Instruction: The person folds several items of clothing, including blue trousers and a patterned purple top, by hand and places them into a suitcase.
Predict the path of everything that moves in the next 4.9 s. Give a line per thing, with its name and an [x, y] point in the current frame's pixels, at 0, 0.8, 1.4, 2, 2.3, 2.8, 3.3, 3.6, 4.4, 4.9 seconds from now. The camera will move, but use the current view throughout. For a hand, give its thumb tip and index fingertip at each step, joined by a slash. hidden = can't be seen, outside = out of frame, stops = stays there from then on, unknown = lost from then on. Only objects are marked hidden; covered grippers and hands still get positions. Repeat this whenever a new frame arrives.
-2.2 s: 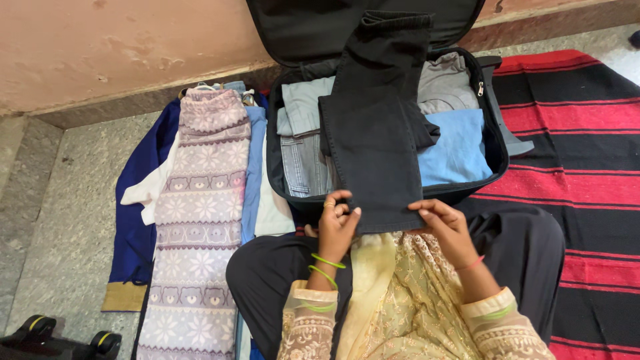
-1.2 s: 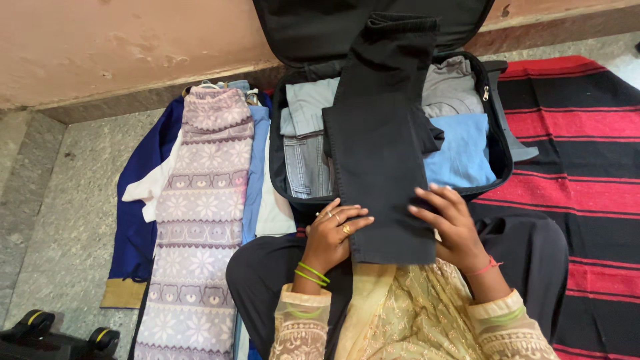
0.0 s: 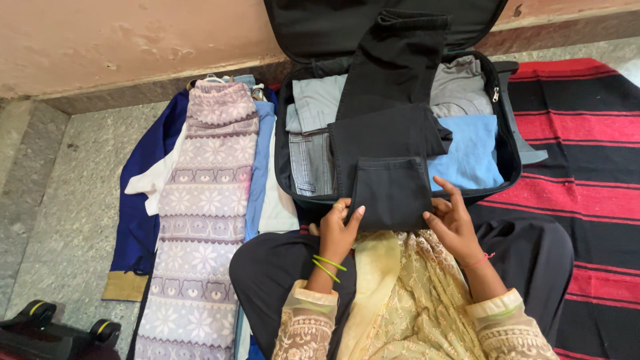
black trousers: [388, 135] [386, 133] [389, 134] [388, 132] [388, 132] [390, 151] [388, 170] [385, 173] [393, 144] [393, 140]
left hand: [363, 208]/[353, 201] [360, 197]/[353, 180] [334, 197]/[340, 173] [334, 204]/[368, 176] [343, 204]/[368, 191] [352, 229]/[369, 216] [357, 264]/[361, 258] [351, 262]/[356, 260] [362, 208]/[362, 218] [365, 223]/[347, 205]
right hand: [425, 215]/[436, 180] [422, 195]/[420, 183] [418, 227]/[418, 185] [436, 221]/[414, 198] [436, 209]/[417, 183] [435, 237]/[419, 220] [421, 284]/[408, 265] [409, 278]/[393, 258] [433, 223]/[424, 219] [423, 221]/[423, 211]

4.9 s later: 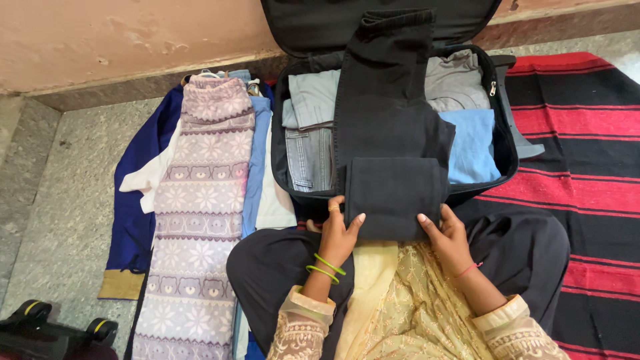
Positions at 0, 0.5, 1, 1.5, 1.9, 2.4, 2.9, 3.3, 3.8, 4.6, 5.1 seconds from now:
black trousers: [390, 135] [388, 134] [387, 133] [386, 131] [388, 130] [388, 128] [390, 132] [389, 127] [390, 140] [388, 113] [387, 116]
left hand: [362, 219]/[344, 201] [351, 209]/[335, 190] [406, 193]/[403, 168] [386, 197]/[378, 168] [340, 201]/[353, 175] [332, 188]/[361, 168] [338, 197]/[367, 181] [340, 182]/[370, 167] [339, 185]/[363, 173] [351, 149]/[350, 137] [348, 150]/[344, 141]
right hand: [421, 216]/[420, 206] [425, 216]/[438, 208] [426, 211]/[440, 200] [394, 214]/[404, 171] [413, 216]/[419, 175] [433, 205]/[424, 177] [431, 213]/[421, 185] [452, 187]/[430, 166] [437, 196]/[428, 173] [434, 161]/[451, 115] [433, 172]/[448, 123]

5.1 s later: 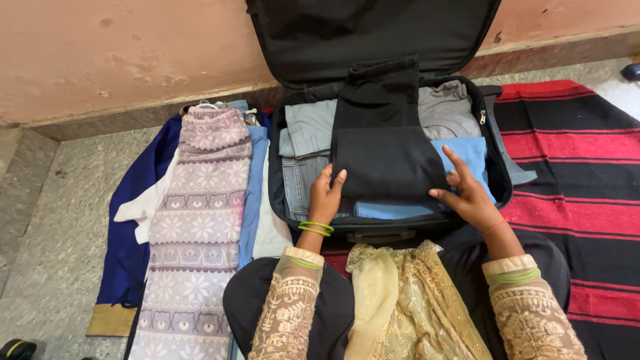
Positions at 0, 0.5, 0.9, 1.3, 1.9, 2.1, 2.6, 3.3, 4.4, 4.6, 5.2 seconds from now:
black trousers: [382, 138] [380, 137] [381, 137] [381, 136] [382, 137] [383, 133] [378, 140] [381, 133] [378, 137] [377, 134] [372, 164]
left hand: [346, 171]/[341, 163] [346, 177]/[344, 164] [344, 175]/[342, 163] [350, 179]/[346, 162] [345, 162]/[347, 146] [380, 164]/[377, 138] [363, 178]/[341, 151] [332, 164]/[329, 162] [351, 180]/[365, 175] [346, 182]/[365, 178] [331, 183]/[358, 175]
right hand: [429, 191]/[442, 144] [439, 198]/[441, 156] [446, 192]/[446, 156] [429, 177]/[436, 152] [428, 164]/[431, 144] [385, 170]/[380, 138] [390, 175]/[409, 136] [384, 193]/[374, 168] [394, 74]/[400, 67] [398, 81]/[403, 66] [389, 210]/[384, 170]

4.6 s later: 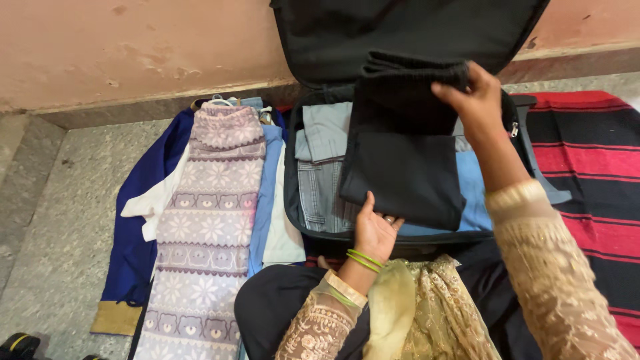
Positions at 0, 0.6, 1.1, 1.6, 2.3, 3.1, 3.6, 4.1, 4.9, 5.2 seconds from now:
black trousers: [406, 145] [399, 176] [418, 134] [411, 180] [433, 207] [435, 211] [438, 216] [436, 214] [416, 208] [367, 152]
left hand: [368, 193]/[387, 189] [353, 194]/[381, 185] [353, 180]/[353, 160] [372, 189]/[379, 177] [432, 258]/[420, 251] [411, 196]/[413, 161] [384, 199]/[361, 171] [381, 200]/[362, 196] [350, 193]/[353, 172] [295, 165]/[313, 157]
right hand: [436, 91]/[443, 75] [415, 227]/[414, 186] [454, 151]/[459, 124] [459, 181]/[456, 173] [466, 184]/[447, 167] [418, 204]/[424, 171] [503, 237]/[516, 228] [493, 250]/[484, 255] [477, 221]/[462, 211] [398, 198]/[396, 182]

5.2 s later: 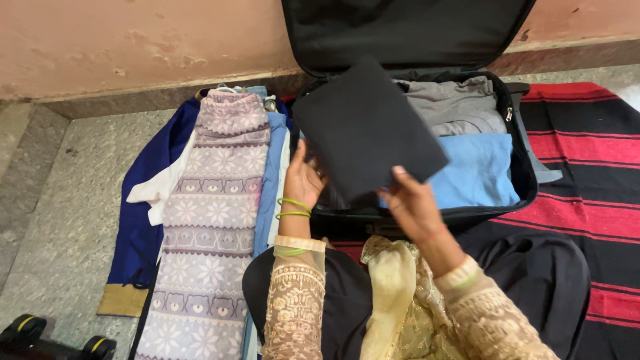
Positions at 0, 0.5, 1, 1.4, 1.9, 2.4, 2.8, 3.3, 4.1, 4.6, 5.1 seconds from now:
black trousers: [368, 130] [340, 157] [341, 156] [340, 155] [341, 154] [338, 153] [344, 152] [341, 157] stops
left hand: [300, 145]/[316, 138] [315, 169]/[303, 142] [323, 168]/[311, 137] [316, 200]/[322, 192] [314, 202]/[323, 199] [315, 190]/[325, 182] [313, 125]/[310, 106] [340, 122]/[332, 104] [352, 154]/[341, 126] [389, 177]/[376, 137] [385, 129]/[375, 108]
right hand: [398, 173]/[396, 158] [395, 173]/[381, 173] [371, 198]/[382, 169] [374, 203]/[380, 168] [356, 220]/[362, 207] [361, 182]/[367, 176] [353, 129]/[360, 96] [347, 139]/[351, 109] [373, 147]/[371, 123] [394, 162]/[393, 138] [394, 166]/[394, 145]

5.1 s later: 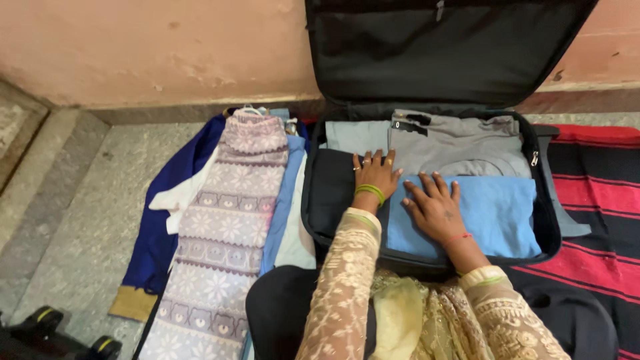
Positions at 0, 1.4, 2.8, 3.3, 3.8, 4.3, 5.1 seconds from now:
purple patterned pajama pants: [222, 242] [217, 247] [210, 264] [209, 275] [250, 229] [325, 190] [333, 198]
left hand: [401, 166]/[392, 144] [271, 189]/[270, 183] [264, 189]/[256, 179] [292, 198]/[284, 184] [304, 206]/[310, 194] [334, 221]/[360, 203] [316, 217]/[317, 210]
right hand: [405, 204]/[407, 183] [385, 224]/[375, 207] [303, 184]/[284, 201] [283, 164]/[281, 154] [344, 82]/[336, 68] [471, 58]/[462, 48] [342, 269]/[335, 259]

